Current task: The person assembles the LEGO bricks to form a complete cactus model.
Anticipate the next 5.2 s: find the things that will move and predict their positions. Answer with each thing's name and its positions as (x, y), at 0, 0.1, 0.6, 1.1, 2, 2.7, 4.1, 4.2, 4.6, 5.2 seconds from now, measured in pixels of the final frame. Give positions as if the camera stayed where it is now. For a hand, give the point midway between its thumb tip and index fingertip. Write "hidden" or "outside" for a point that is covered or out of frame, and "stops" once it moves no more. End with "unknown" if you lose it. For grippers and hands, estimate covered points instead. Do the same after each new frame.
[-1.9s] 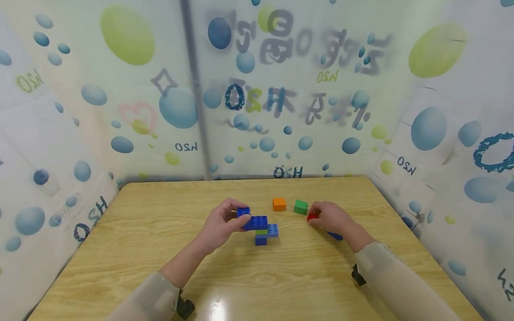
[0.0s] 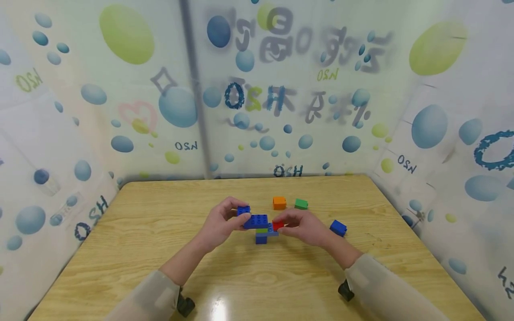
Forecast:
right hand: (272, 226) (272, 226) (271, 225) (271, 225) (270, 226) (272, 225) (336, 228) (336, 229) (334, 230) (329, 229)

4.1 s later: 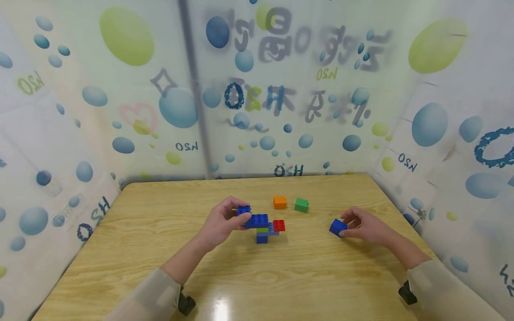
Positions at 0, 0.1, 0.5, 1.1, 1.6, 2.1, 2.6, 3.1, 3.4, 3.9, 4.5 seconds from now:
blue square LEGO brick: (338, 227) (338, 227) (338, 227) (333, 227) (323, 222) (314, 219) (299, 218) (287, 218) stops
right hand: (337, 228) (337, 228) (335, 229) (329, 228) (318, 222) (309, 217) (293, 216) (279, 217) stops

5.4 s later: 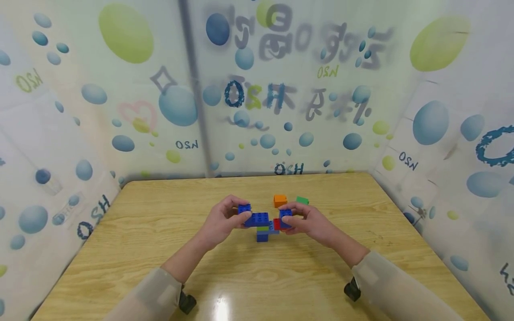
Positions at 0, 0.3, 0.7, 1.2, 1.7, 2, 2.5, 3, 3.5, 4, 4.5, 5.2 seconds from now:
green LEGO brick: (302, 201) (302, 201) (302, 201) (302, 201) (302, 201) (301, 204) (301, 203) (303, 199) (297, 194) (284, 196) (269, 208) (263, 211)
right hand: (277, 214) (277, 214) (287, 210) (305, 207) (306, 202) (302, 202) (299, 204) (300, 200) (293, 192) (279, 194) (264, 205) (257, 207)

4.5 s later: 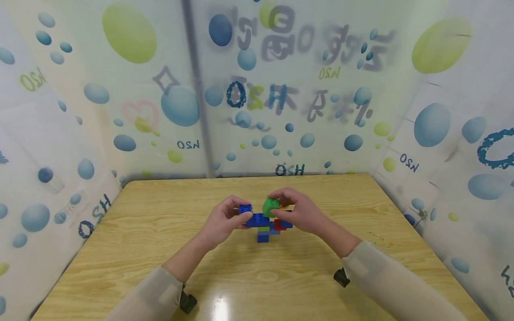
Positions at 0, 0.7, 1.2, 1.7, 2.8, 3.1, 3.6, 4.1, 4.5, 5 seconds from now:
right hand: (266, 206) (258, 207) (256, 210) (256, 209) (257, 209) (268, 204) (291, 201) (289, 200) (283, 199) (279, 200)

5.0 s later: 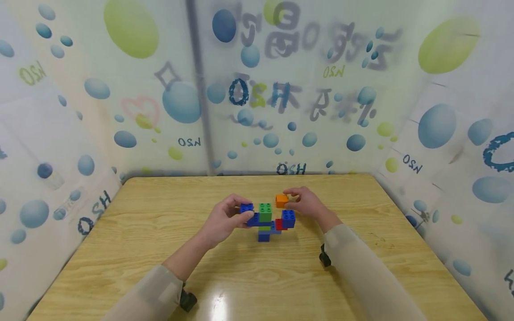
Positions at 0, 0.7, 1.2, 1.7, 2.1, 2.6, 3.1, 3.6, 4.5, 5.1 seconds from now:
orange LEGO brick: (282, 201) (292, 197) (296, 194) (297, 192) (293, 193) (284, 197) (278, 202) (274, 203) stops
right hand: (280, 199) (291, 198) (293, 194) (288, 191) (281, 190) (272, 194) (264, 198) (260, 196) stops

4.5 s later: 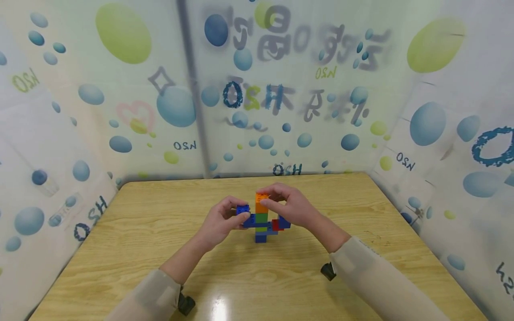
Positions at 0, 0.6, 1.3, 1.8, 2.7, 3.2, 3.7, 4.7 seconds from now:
LEGO cactus model: (261, 226) (261, 226) (261, 226) (261, 226) (261, 226) (262, 222) (262, 215) (262, 213)
blue square LEGO brick: (284, 222) (284, 222) (284, 222) (284, 222) (284, 218) (286, 215) (285, 209) (283, 208)
green LEGO brick: (261, 218) (261, 218) (261, 218) (261, 218) (262, 217) (263, 213) (263, 203) (263, 200)
orange LEGO brick: (262, 202) (261, 204) (261, 203) (261, 203) (262, 204) (263, 199) (262, 189) (261, 188)
right hand: (256, 198) (255, 200) (255, 199) (254, 199) (281, 213) (280, 218) (279, 213) (277, 212)

